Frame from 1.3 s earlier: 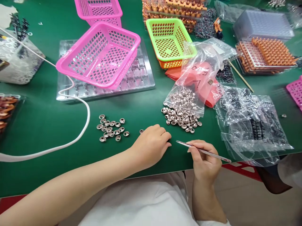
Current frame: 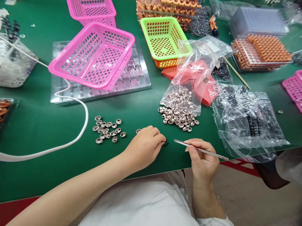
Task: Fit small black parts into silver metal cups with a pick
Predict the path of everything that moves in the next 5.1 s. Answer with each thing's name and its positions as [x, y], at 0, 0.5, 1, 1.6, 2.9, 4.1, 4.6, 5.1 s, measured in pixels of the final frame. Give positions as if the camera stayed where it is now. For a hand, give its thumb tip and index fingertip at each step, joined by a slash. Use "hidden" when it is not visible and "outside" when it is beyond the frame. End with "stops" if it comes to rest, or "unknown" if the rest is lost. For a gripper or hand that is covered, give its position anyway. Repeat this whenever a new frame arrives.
metal tweezers: [201, 149] [213, 145] [212, 146] [205, 151] [186, 151] [187, 153] [190, 151] [194, 153]
left hand: [162, 140]/[164, 142] [167, 132]/[171, 132] [177, 122]/[177, 125] [155, 135]/[158, 138] [155, 134]/[157, 136] [154, 137]/[157, 136] [158, 139]/[160, 138] [162, 145]/[161, 143]
right hand: [190, 146]/[192, 145] [202, 140]/[204, 140] [201, 141]/[203, 141] [193, 146]/[195, 145] [176, 149]/[175, 146] [175, 150]/[174, 148] [178, 147]/[179, 148] [183, 148]/[186, 149]

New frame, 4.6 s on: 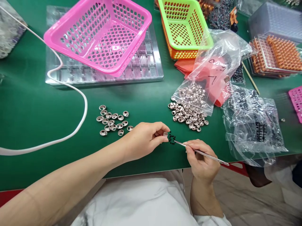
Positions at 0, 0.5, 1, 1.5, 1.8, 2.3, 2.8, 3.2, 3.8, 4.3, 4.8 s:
metal tweezers: [201, 153] [207, 155] [199, 158] [198, 159] [196, 163] [192, 168] [197, 167] [194, 168] [196, 166] stops
silver metal cup: [166, 134] [169, 139] [169, 140] stops
left hand: [168, 137]/[169, 136] [172, 143]/[171, 141] [171, 144]/[173, 142] [170, 145]/[171, 141] [170, 145]/[171, 141] [171, 144]/[171, 141] [172, 145]/[173, 141] stops
right hand: [187, 147]/[189, 148] [194, 148]/[198, 151] [184, 152]/[188, 152] [182, 153]/[186, 152] [182, 154]/[184, 153] [180, 156]/[181, 157] [183, 156]/[185, 157] [180, 156]/[181, 158] [183, 155]/[185, 157] stops

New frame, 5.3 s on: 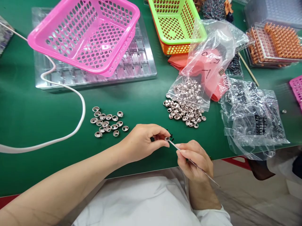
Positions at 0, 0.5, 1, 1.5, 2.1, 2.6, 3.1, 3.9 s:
metal tweezers: [194, 163] [193, 163] [191, 164] [194, 164] [195, 163] [194, 163] [190, 165] [203, 158]
right hand: [180, 153]/[181, 153] [179, 153]/[180, 154] [179, 155]/[178, 155] [180, 153]/[182, 154] [180, 153]/[182, 154] [180, 153]/[182, 153] [178, 155]/[178, 155] [188, 151]/[193, 152]

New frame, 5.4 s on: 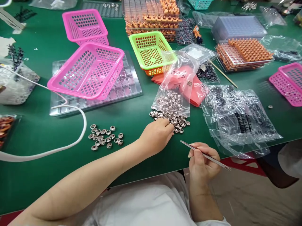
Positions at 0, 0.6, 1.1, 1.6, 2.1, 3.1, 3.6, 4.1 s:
metal tweezers: [205, 155] [192, 152] [179, 149] [176, 151] [176, 152] [182, 157] [174, 159] [172, 160]
silver metal cup: hidden [147, 139] [146, 138] [146, 138] [146, 139] [151, 142] [151, 144] [151, 145]
left hand: [171, 132]/[169, 132] [148, 141]/[147, 139] [147, 140]/[148, 140] [145, 140]/[149, 139] [146, 141]/[149, 139] [150, 145]/[152, 141] [151, 147]/[153, 143] [151, 147]/[153, 143]
right hand: [196, 149]/[199, 150] [180, 148]/[182, 147] [169, 148]/[169, 146] [166, 151]/[164, 149] [167, 151]/[164, 150] [170, 153]/[170, 151] [163, 155]/[160, 153] [162, 156]/[159, 154]

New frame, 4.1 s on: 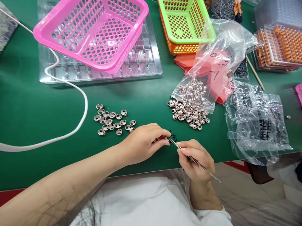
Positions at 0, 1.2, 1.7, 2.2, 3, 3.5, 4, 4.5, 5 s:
metal tweezers: [195, 161] [193, 162] [193, 162] [211, 163] [222, 159] [224, 158] [206, 150] [202, 145] [200, 145]
silver metal cup: [168, 138] [167, 138] [168, 138] [153, 131] [129, 120] stops
silver metal cup: hidden hidden hidden hidden hidden [192, 124] [164, 136] stops
left hand: [168, 141]/[170, 137] [168, 139]/[170, 139] [168, 138]/[171, 140] [135, 126]/[137, 122] [189, 121]/[186, 119] [190, 125]/[191, 125] [163, 137]/[166, 136] [164, 136]/[168, 134] [164, 138]/[168, 136]
right hand: [180, 152]/[181, 152] [179, 152]/[180, 152] [179, 153]/[179, 153] [193, 154]/[200, 156] [207, 150]/[212, 152] [211, 149]/[216, 151] [191, 146]/[193, 144] [189, 141]/[190, 140] [188, 140]/[189, 140]

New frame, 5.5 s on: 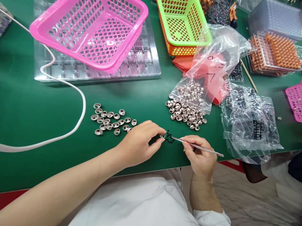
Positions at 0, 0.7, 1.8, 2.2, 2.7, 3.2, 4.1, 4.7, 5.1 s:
metal tweezers: [197, 146] [194, 155] [190, 163] [192, 159] [191, 157] [195, 154] [199, 148] [204, 135] [188, 134]
silver metal cup: [163, 136] [163, 136] [163, 136] [161, 137] [161, 151] [158, 146] [163, 147] [157, 128] [153, 120]
left hand: [162, 138]/[166, 136] [163, 138]/[166, 136] [163, 139]/[165, 137] [161, 139]/[164, 137] [160, 153]/[163, 154] [158, 147]/[162, 148] [164, 151]/[166, 152] [158, 129]/[159, 128] [156, 123]/[157, 117]
right hand: [184, 143]/[186, 142] [180, 148]/[181, 148] [178, 155]/[178, 156] [179, 152]/[180, 153] [178, 151]/[178, 151] [182, 149]/[184, 147] [189, 144]/[186, 143] [209, 142]/[204, 142] [198, 137]/[196, 139]

